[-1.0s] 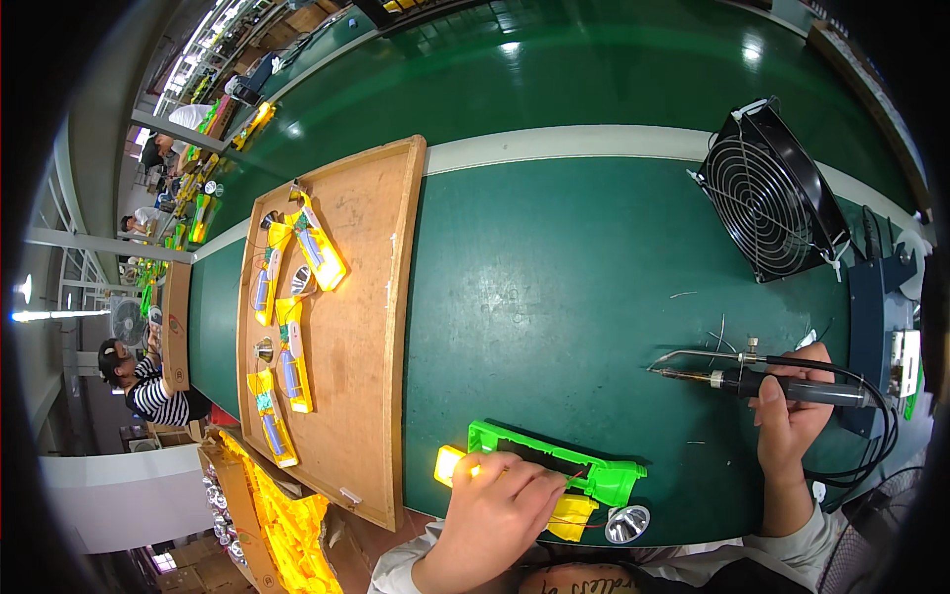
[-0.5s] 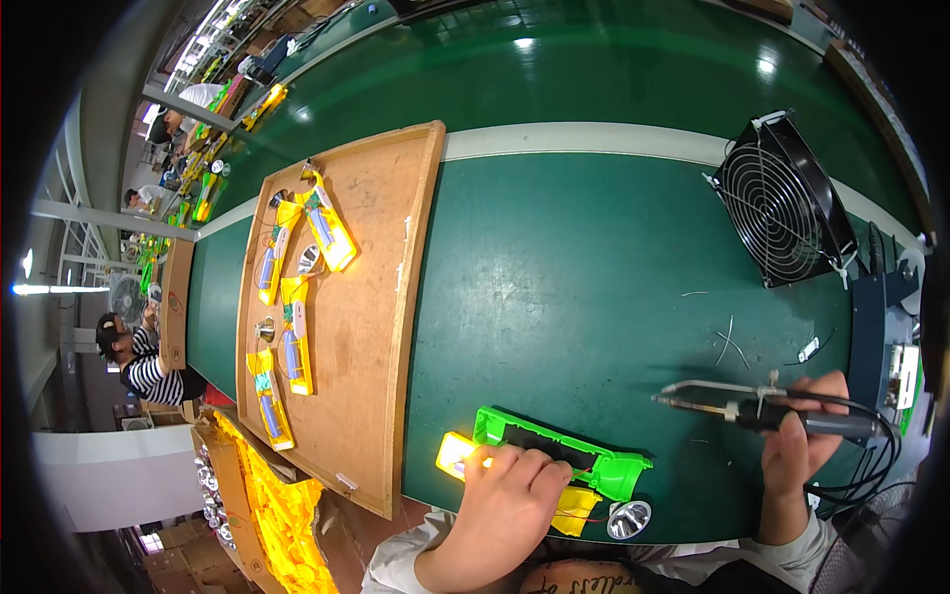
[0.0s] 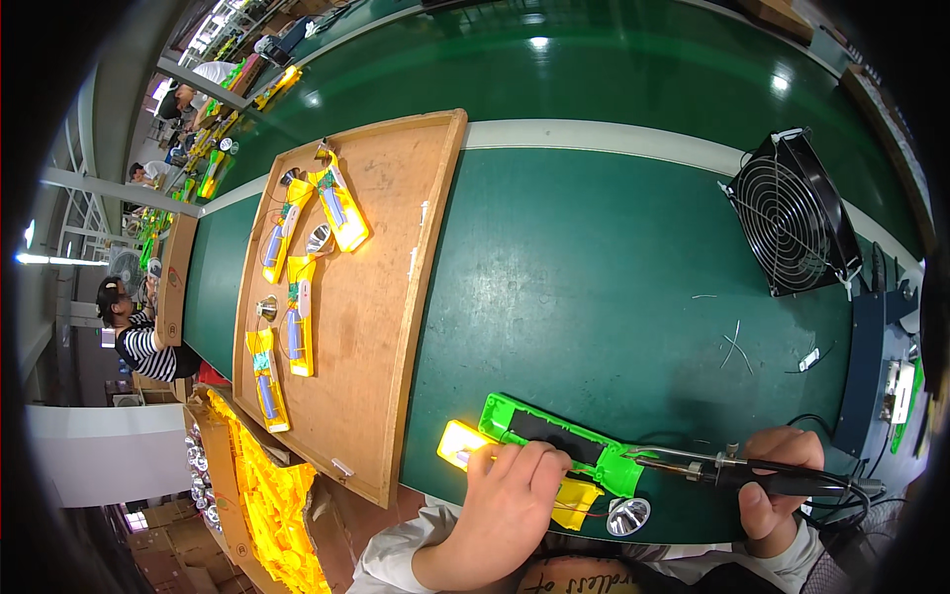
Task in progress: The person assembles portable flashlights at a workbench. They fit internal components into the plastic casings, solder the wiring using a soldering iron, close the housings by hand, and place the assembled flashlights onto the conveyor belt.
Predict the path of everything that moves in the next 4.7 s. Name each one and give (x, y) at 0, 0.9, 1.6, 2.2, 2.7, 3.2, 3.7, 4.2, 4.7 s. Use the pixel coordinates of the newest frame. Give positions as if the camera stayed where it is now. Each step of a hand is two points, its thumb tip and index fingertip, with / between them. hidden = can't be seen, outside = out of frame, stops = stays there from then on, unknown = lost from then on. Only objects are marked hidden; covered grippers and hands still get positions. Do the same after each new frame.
black soldering iron with solder feed tube: (750, 475) (734, 490) (701, 484) (697, 483) (697, 486) (696, 489) (727, 492) (761, 462) (755, 445)
right hand: (731, 493)/(760, 464) (711, 507)/(741, 476) (677, 492)/(709, 470) (674, 494)/(704, 473) (672, 497)/(704, 476) (672, 499)/(703, 478) (699, 506)/(730, 480) (757, 474)/(782, 454) (755, 453)/(779, 434)

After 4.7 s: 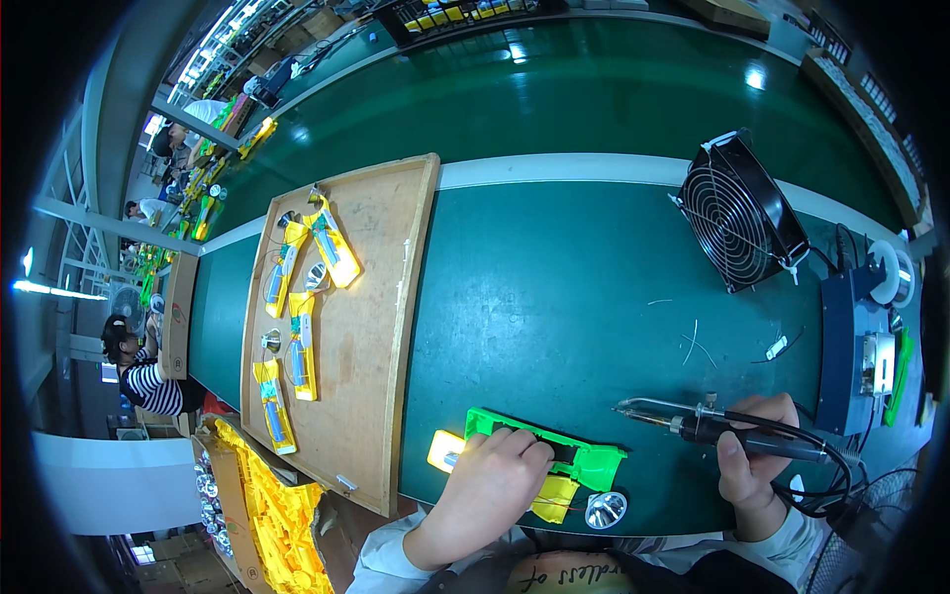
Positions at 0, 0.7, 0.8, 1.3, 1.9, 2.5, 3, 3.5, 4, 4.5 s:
black soldering iron with solder feed tube: (720, 431) (720, 423) (719, 422) (719, 423) (719, 422) (732, 404) (734, 405) (732, 394) (785, 374) hidden
green flashlight casing half with solar panel: (545, 445) (545, 445) (545, 445) (545, 445) (545, 445) (541, 446) (502, 482) (511, 482) (390, 189) (480, 97)
yellow flashlight half with battery and wired reflector: (502, 475) (502, 475) (502, 475) (502, 475) (502, 475) (502, 475) (502, 475) (519, 471) (389, 205) (486, 103)
left hand: (541, 468)/(539, 461) (543, 465)/(541, 461) (543, 466)/(540, 461) (545, 466)/(540, 463) (545, 468)/(540, 461) (519, 435)/(526, 414) (483, 486)/(496, 443) (489, 490)/(503, 452) (404, 226)/(374, 164) (479, 122)/(445, 83)
right hand: (721, 438)/(745, 419) (720, 423)/(742, 412) (719, 422)/(741, 410) (718, 425)/(741, 410) (718, 422)/(740, 409) (731, 399)/(748, 391) (731, 399)/(748, 391) (733, 394)/(744, 387) (773, 368)/(779, 358) (774, 364)/(791, 351)

